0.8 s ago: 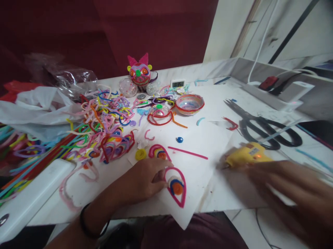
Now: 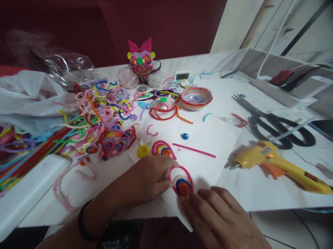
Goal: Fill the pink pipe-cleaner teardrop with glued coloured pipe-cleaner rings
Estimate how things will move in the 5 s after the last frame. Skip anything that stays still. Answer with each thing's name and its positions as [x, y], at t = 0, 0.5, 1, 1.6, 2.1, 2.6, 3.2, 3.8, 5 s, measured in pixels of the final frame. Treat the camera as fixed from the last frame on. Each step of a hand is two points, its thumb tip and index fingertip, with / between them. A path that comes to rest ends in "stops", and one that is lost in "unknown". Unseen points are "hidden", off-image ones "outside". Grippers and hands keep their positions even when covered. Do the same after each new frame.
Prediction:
left hand: [170, 182]/[178, 174] [172, 181]/[175, 182] [171, 181]/[178, 194] [171, 180]/[177, 194] [172, 181]/[178, 195] [172, 182]/[178, 195] [173, 180]/[178, 190] [169, 182]/[171, 185] [178, 208]/[179, 194]
right hand: [195, 211]/[181, 205] [185, 197]/[181, 197] [186, 202]/[184, 205] [190, 203]/[184, 199] [188, 203]/[184, 198] [184, 200]/[184, 202] [186, 192]/[187, 193] [188, 188]/[187, 191] [195, 199]/[182, 191]

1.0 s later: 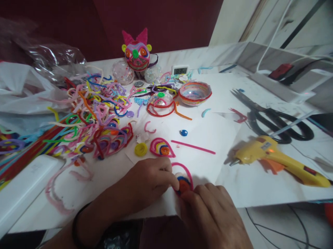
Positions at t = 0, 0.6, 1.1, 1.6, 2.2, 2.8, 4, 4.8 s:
left hand: [170, 179]/[177, 192] [170, 178]/[177, 193] [171, 180]/[177, 193] [171, 180]/[177, 194] [172, 178]/[178, 188] [168, 180]/[170, 183] [178, 207]/[178, 193] [173, 212]/[177, 196]
right hand: [185, 200]/[184, 203] [190, 201]/[183, 197] [188, 201]/[183, 196] [184, 198]/[183, 200] [185, 190]/[186, 192] [188, 186]/[187, 189] [195, 197]/[182, 189] [202, 216]/[185, 203]

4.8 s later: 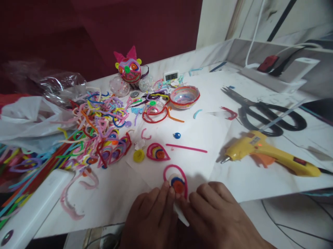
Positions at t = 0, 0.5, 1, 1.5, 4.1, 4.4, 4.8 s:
right hand: [190, 213]/[179, 203] [200, 204]/[185, 182] [194, 199]/[181, 181] [201, 209]/[185, 191] unknown

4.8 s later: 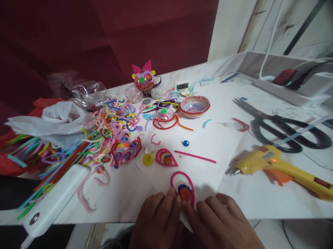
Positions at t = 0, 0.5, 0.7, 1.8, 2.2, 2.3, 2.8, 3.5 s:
yellow hot glue gun: [268, 160] [268, 160] [268, 160] hidden hidden hidden hidden [261, 189]
left hand: [179, 219]/[179, 201] [177, 218]/[178, 202] [177, 219]/[178, 203] [174, 219]/[179, 203] [174, 221]/[180, 203] [173, 220]/[180, 204] stops

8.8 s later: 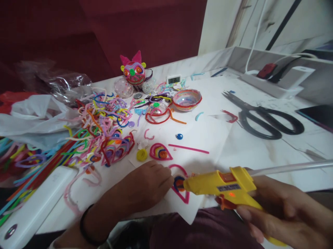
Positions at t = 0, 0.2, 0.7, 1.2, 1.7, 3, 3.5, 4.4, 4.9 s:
yellow hot glue gun: hidden [228, 184] [221, 181] [215, 179] [215, 181] hidden hidden [252, 144] [250, 146]

